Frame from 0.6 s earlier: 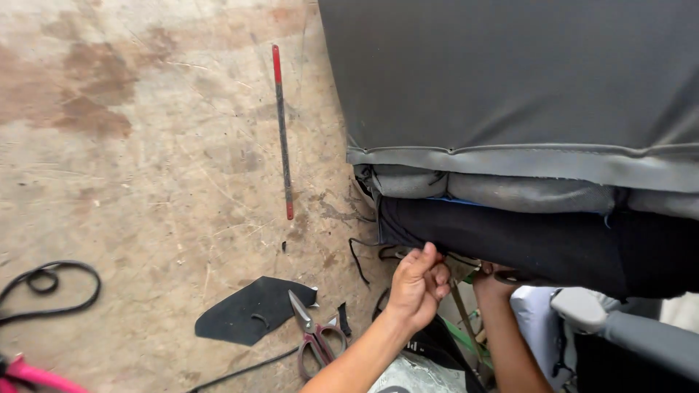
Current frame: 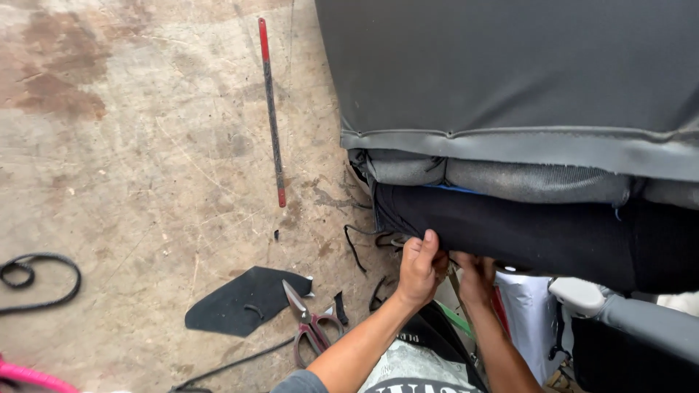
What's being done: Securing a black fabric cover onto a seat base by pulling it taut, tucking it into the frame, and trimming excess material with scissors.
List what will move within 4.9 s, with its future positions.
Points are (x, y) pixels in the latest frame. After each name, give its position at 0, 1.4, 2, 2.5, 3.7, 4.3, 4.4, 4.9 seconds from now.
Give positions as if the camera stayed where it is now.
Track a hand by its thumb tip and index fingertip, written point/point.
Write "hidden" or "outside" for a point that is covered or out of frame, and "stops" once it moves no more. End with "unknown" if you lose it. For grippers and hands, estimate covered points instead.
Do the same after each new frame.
thin black cord: hidden (530, 250) (511, 237) (504, 241) (561, 244) (588, 265) (579, 259) hidden
left hand: (434, 229)/(434, 259) (513, 250)/(508, 250) (540, 219)/(528, 225) (520, 225)/(513, 252) (582, 297)/(586, 310) (638, 371)/(637, 369) (610, 339)/(610, 343) (552, 207)/(560, 195)
right hand: (459, 245)/(475, 227) (492, 297)/(512, 294) (510, 198)/(499, 190) (497, 193)/(501, 197) (555, 190)/(550, 191) (554, 187)/(552, 193) (556, 189)/(556, 194) (556, 192)/(550, 192)

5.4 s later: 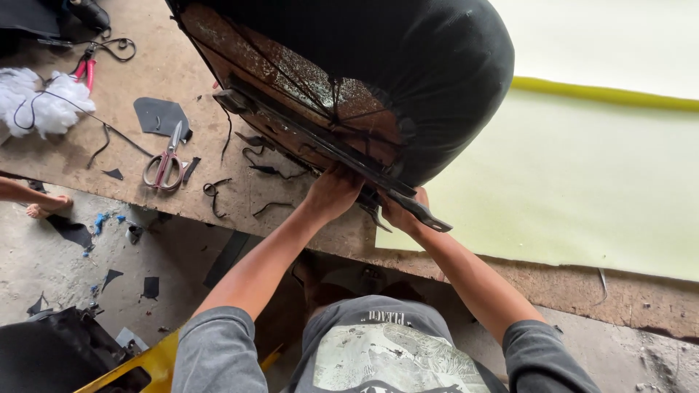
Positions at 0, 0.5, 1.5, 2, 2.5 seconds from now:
thin black cord: hidden hidden (404, 229) (393, 223) (388, 216)
left hand: (356, 175)/(359, 182) (352, 174)/(355, 188) (416, 260)/(420, 275) (379, 264)/(375, 257) (390, 235)/(386, 248)
right hand: (385, 194)/(381, 193) (386, 193)/(385, 195) (397, 203)/(386, 191) (399, 200)/(390, 192) (392, 203)/(389, 203)

